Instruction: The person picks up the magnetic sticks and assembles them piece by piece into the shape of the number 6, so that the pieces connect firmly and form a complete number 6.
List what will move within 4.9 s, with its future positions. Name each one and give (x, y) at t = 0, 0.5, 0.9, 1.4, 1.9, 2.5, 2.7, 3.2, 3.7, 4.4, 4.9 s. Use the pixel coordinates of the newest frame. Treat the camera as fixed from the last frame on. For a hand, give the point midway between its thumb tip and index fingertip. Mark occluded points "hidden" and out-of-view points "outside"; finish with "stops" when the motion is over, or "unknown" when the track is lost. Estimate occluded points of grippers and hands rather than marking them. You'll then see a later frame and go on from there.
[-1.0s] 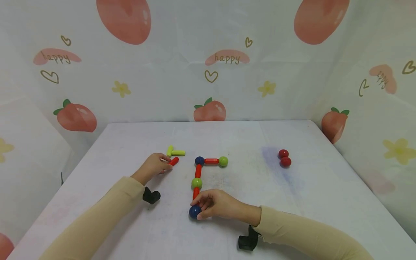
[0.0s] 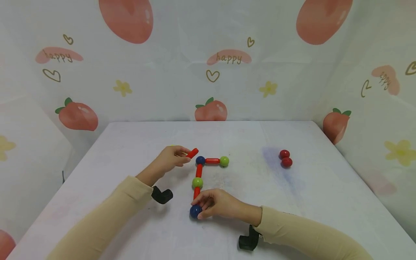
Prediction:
red magnetic stick: (192, 154) (213, 163) (218, 173) (219, 179) stops
left hand: (188, 157) (209, 166) (214, 175) (214, 180) (213, 181) (212, 164) (205, 161) (198, 180) (198, 183) stops
right hand: (193, 213) (193, 214) (194, 214) (193, 214) (194, 214) (193, 214) (193, 213) (193, 214) (193, 214) (204, 191) (212, 179)

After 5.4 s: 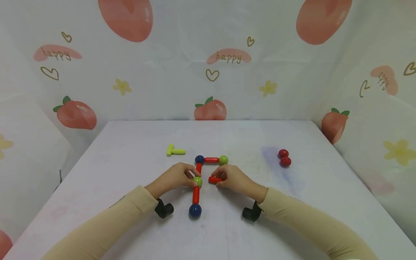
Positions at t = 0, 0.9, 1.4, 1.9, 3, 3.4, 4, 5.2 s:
yellow-green magnetic stick: (170, 150) (170, 150) (170, 150) (170, 150) (170, 150) (170, 148) (176, 145) (217, 208)
left hand: (196, 182) (196, 183) (196, 182) (196, 182) (166, 150) (166, 151) (172, 148) (213, 209)

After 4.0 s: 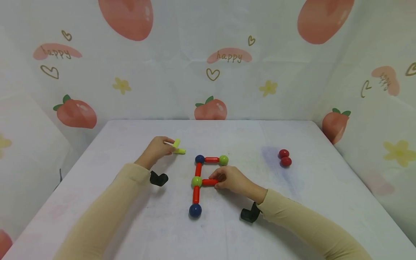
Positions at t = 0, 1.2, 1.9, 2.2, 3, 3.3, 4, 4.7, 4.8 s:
yellow-green magnetic stick: (176, 144) (217, 208) (217, 208) (216, 208) (216, 208) (216, 208) (216, 210) (211, 211) (211, 211)
left hand: (172, 147) (212, 209) (213, 206) (205, 178) (196, 181) stops
right hand: (210, 185) (211, 184) (211, 183) (211, 184) (210, 184) (210, 180) (211, 213) (208, 213) (208, 213)

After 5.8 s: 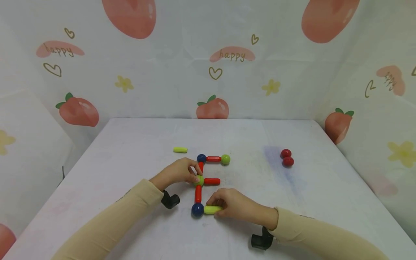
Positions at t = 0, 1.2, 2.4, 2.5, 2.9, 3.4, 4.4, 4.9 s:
red magnetic ball: (289, 162) hidden (286, 163) (286, 163) (286, 163) (284, 161) (259, 162) (247, 166)
right hand: (209, 213) (280, 154) (283, 160) (282, 161) (282, 161) (279, 159) (255, 161) (243, 166)

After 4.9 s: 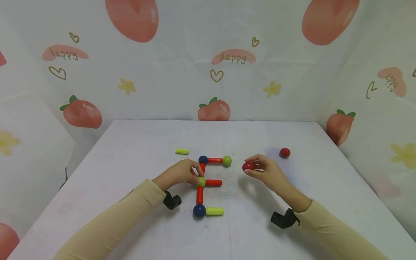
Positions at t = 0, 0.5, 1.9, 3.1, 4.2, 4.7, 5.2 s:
red magnetic ball: (248, 167) (237, 175) (227, 182) stops
right hand: (244, 168) (232, 175) (222, 184) stops

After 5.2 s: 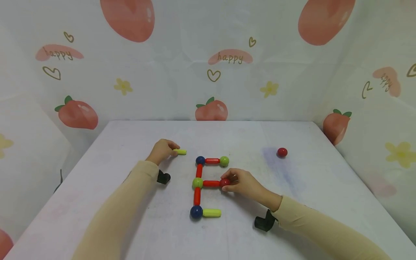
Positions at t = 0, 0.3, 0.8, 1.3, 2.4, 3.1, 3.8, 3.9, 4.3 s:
yellow-green magnetic stick: (179, 152) (180, 152) (193, 146) (206, 171) (220, 199) stops
left hand: (175, 152) (175, 153) (189, 147) (203, 172) (216, 201) (216, 201) (207, 177) (202, 175) (199, 180)

